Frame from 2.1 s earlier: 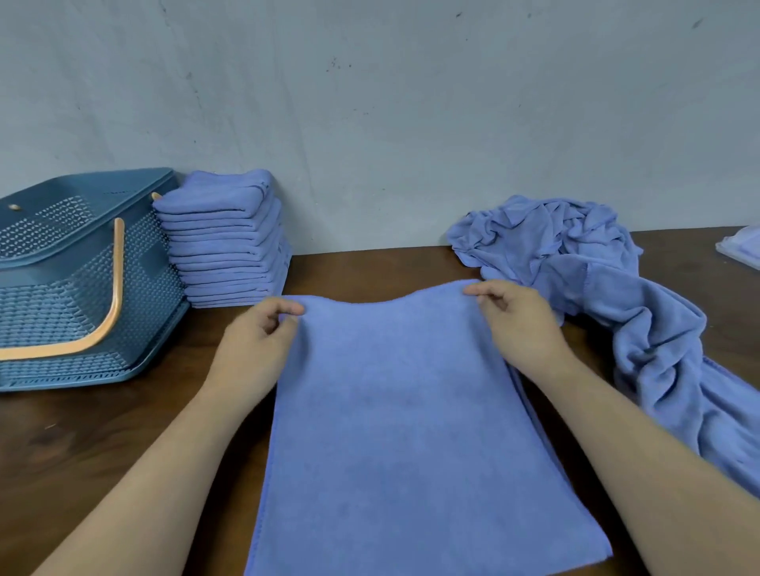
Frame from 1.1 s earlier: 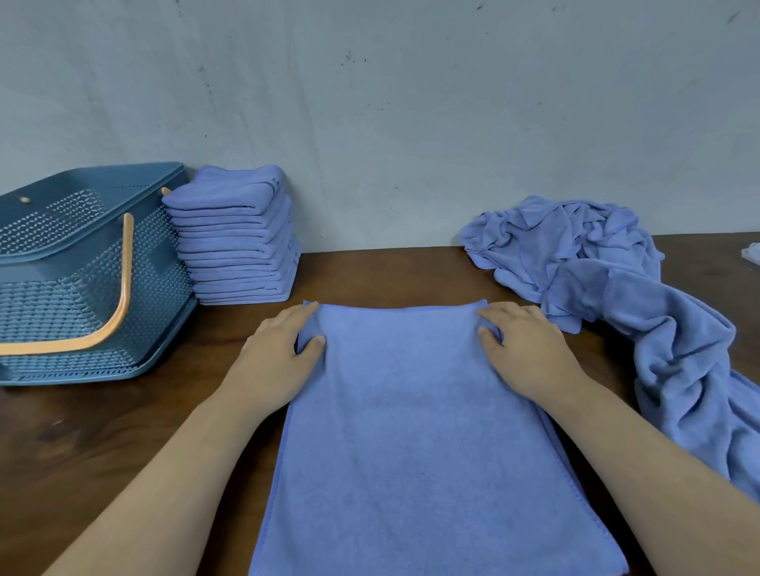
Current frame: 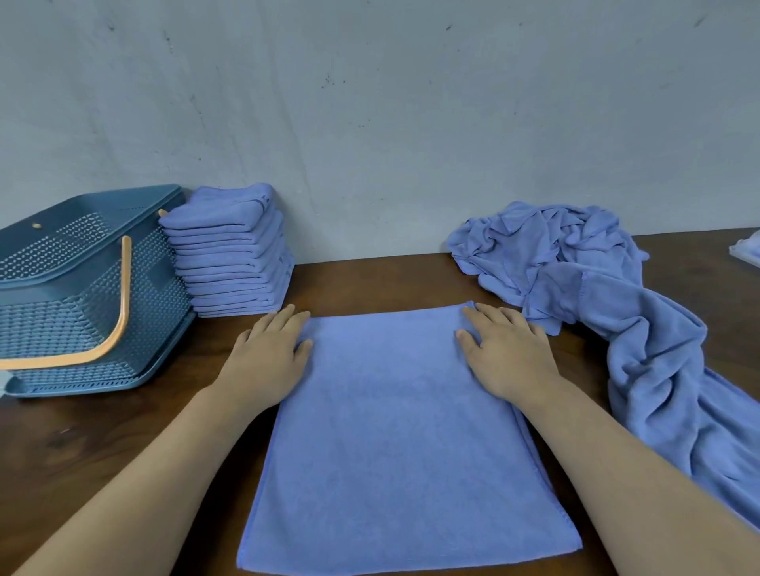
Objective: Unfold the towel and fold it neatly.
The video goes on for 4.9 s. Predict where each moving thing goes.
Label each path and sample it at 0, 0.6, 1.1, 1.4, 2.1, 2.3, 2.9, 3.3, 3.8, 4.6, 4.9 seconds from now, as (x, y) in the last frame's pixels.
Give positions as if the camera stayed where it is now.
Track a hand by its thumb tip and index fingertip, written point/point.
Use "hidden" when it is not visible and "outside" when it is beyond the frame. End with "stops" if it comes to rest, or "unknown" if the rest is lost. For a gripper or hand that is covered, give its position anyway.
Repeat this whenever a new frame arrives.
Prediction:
blue towel with printed logo: (400, 424) (396, 425) (391, 414) (390, 406) (385, 398) (385, 401) (388, 402) (384, 410) (388, 410) stops
left hand: (308, 336)/(308, 309) (350, 376)/(344, 334) (362, 355)/(342, 319) (362, 346)/(344, 306) (349, 430)/(341, 373) (345, 440)/(332, 376) (400, 459)/(381, 383) (396, 522)/(384, 419) (407, 531)/(399, 532) (366, 518)/(379, 502) (268, 521)/(285, 508)
right hand: (463, 329)/(465, 305) (388, 420)/(379, 362) (423, 356)/(426, 317) (417, 358)/(425, 311) (419, 442)/(424, 375) (450, 449)/(463, 376) (407, 432)/(417, 363) (426, 523)/(427, 422) (439, 543)/(423, 510) (478, 503)/(463, 482) (517, 475)/(499, 465)

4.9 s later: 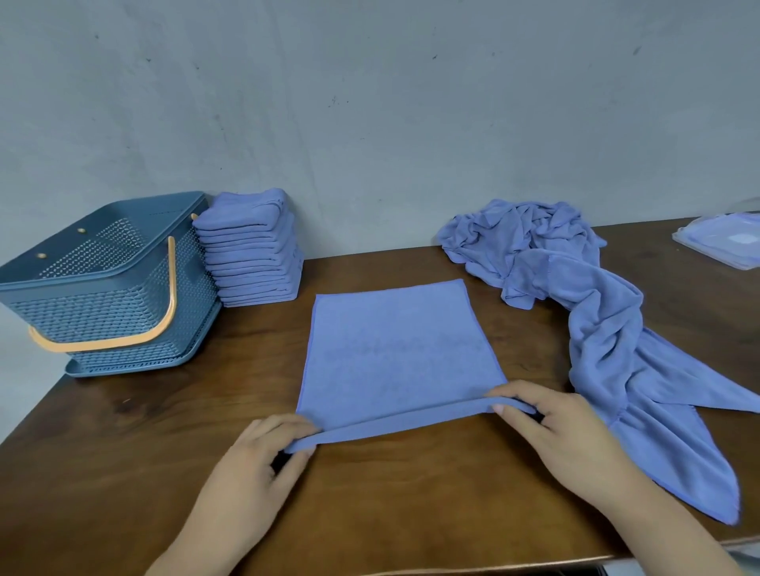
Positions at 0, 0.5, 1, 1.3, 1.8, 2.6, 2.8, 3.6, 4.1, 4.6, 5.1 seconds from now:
blue towel with printed logo: (401, 362) (403, 355) (402, 331) (399, 332) (400, 330) (398, 329) (399, 329) (409, 330) (410, 328) (413, 333) (417, 339)
left hand: (309, 453)/(323, 440) (302, 378)/(310, 373) (327, 305)/(316, 292) (326, 313)/(334, 309) (327, 306)/(325, 289) (375, 330)/(354, 300) (386, 326)/(367, 297) (418, 343)/(404, 305) (421, 347)/(405, 305) (426, 355)/(407, 310) (431, 361)/(409, 315)
right hand: (498, 404)/(484, 399) (494, 338)/(484, 337) (463, 294)/(467, 278) (472, 302)/(458, 294) (464, 303)/(465, 283) (417, 332)/(437, 293) (416, 334)/(436, 292) (452, 307)/(462, 302) (457, 296)/(459, 272) (473, 327)/(467, 294) (454, 342)/(469, 293)

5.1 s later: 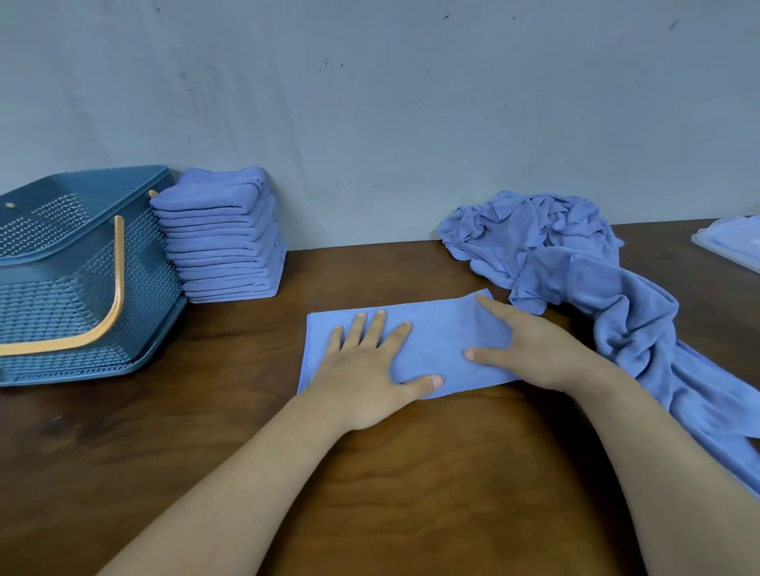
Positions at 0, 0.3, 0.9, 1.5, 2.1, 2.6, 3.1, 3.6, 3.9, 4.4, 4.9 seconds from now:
blue towel with printed logo: (418, 347) (408, 352) (356, 351) (336, 360) (335, 355) (332, 355) (347, 352) (336, 324) (334, 332) (340, 343) (354, 335)
left hand: (436, 376)/(408, 319) (370, 363)/(351, 316) (299, 342)/(300, 303) (302, 344)/(297, 305) (289, 340)/(292, 302) (286, 340)/(297, 307) (315, 334)/(302, 336) (311, 316)/(308, 318) (313, 305)/(329, 297) (315, 305)/(323, 297) (324, 311)/(352, 307)
right hand: (463, 353)/(478, 294) (460, 370)/(478, 289) (396, 303)/(377, 257) (336, 344)/(331, 299) (362, 306)/(336, 287) (313, 387)/(309, 328) (393, 318)/(405, 317) (371, 304)/(385, 296) (362, 305)/(369, 283) (376, 279)/(367, 286) (389, 262)/(386, 279)

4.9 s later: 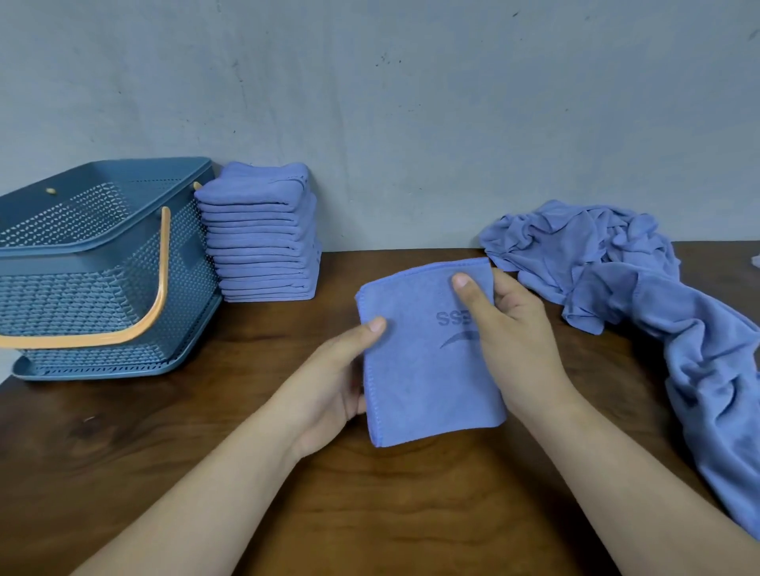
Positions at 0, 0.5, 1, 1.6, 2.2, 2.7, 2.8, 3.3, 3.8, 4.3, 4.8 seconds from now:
blue towel with printed logo: (430, 352) (427, 355) (403, 342) (265, 205) (250, 169) (243, 171) (243, 175) (243, 184) stops
blue towel: (707, 360) (707, 360) (707, 360) (707, 360) (707, 360) (707, 360) (707, 360) (707, 360) (707, 360) (707, 360) (578, 383)
left hand: (387, 321)/(410, 318) (385, 339)/(376, 302) (359, 309)/(378, 297) (208, 252)/(205, 213) (218, 270)/(217, 243) (244, 271)/(255, 248) (247, 273)/(263, 252) (266, 278)/(296, 267) (363, 327)/(373, 311) (417, 374)/(429, 353) (402, 363)/(409, 343)
right hand: (461, 271)/(450, 289) (448, 291)/(445, 286) (431, 334)/(415, 282) (297, 217)/(275, 117) (265, 174)/(276, 148) (244, 157)/(249, 128) (233, 170)/(233, 147) (223, 178)/(232, 176) (402, 278)/(392, 265) (652, 353)/(713, 288) (471, 393)/(462, 355)

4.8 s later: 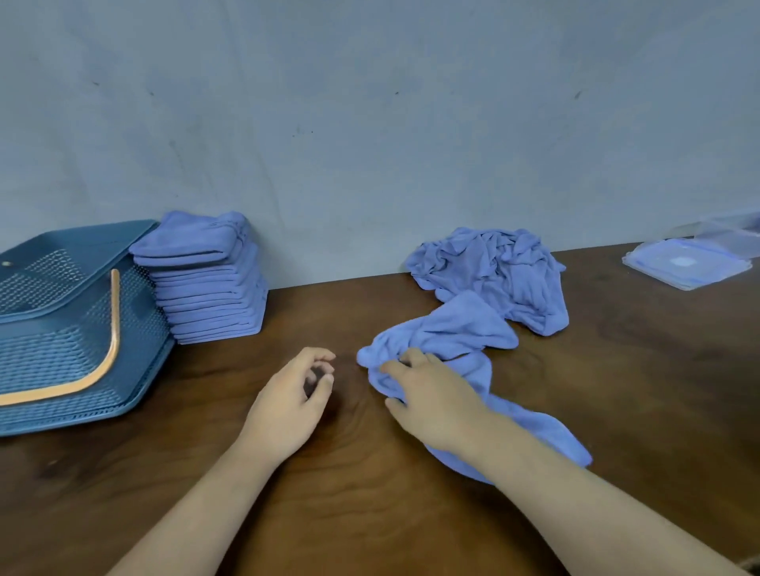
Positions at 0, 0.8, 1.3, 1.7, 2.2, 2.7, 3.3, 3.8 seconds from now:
blue towel: (457, 374) (358, 385) (374, 388) (370, 407) (357, 379) (361, 376) (366, 378) (382, 373)
left hand: (329, 378)/(333, 361) (316, 365)/(306, 344) (322, 367)/(334, 367) (284, 337)/(281, 334) (317, 332)/(305, 337) (292, 299)/(285, 301) (303, 332)/(305, 318) (293, 306)/(287, 295)
right hand: (385, 395)/(380, 365) (387, 370)/(413, 379) (397, 380)/(414, 379) (388, 332)/(393, 322) (376, 322)/(391, 322) (402, 271)/(404, 269) (410, 327)/(404, 320) (410, 292)/(405, 268)

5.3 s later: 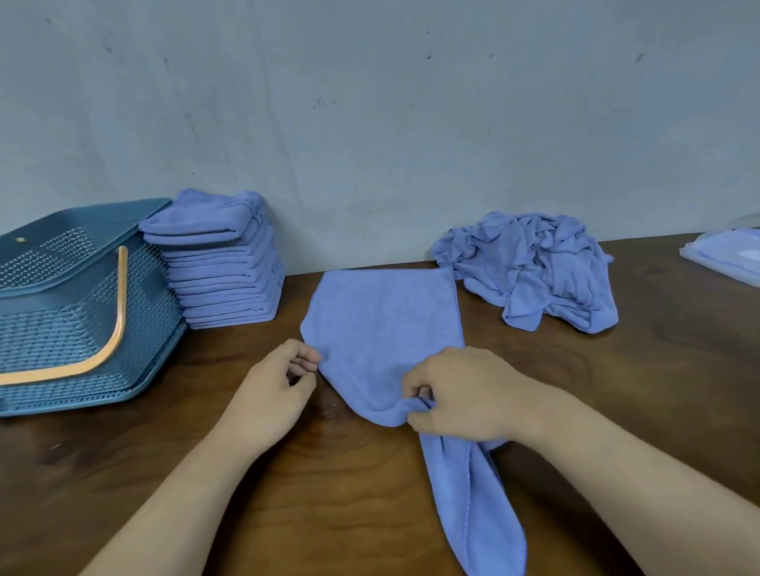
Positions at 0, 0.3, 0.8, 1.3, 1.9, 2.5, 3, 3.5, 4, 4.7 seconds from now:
blue towel: (410, 380) (427, 350) (437, 349) (437, 343) (407, 336) (405, 334) (400, 337) (390, 359) (388, 410) (385, 408)
left hand: (308, 379)/(322, 361) (306, 370)/(316, 349) (419, 383)/(411, 364) (347, 333)/(352, 335) (362, 368)/(375, 337) (405, 357)/(401, 358) (380, 342)/(387, 346) (338, 317)/(338, 351) (321, 332)/(329, 376) (346, 373)/(335, 336)
right hand: (413, 410)/(425, 410) (448, 338)/(462, 353) (471, 354)/(473, 354) (500, 308)/(497, 312) (405, 401)/(399, 387) (421, 334)/(467, 368) (412, 354)/(456, 377) (415, 406)/(403, 383) (442, 346)/(425, 348) (434, 362)/(420, 333)

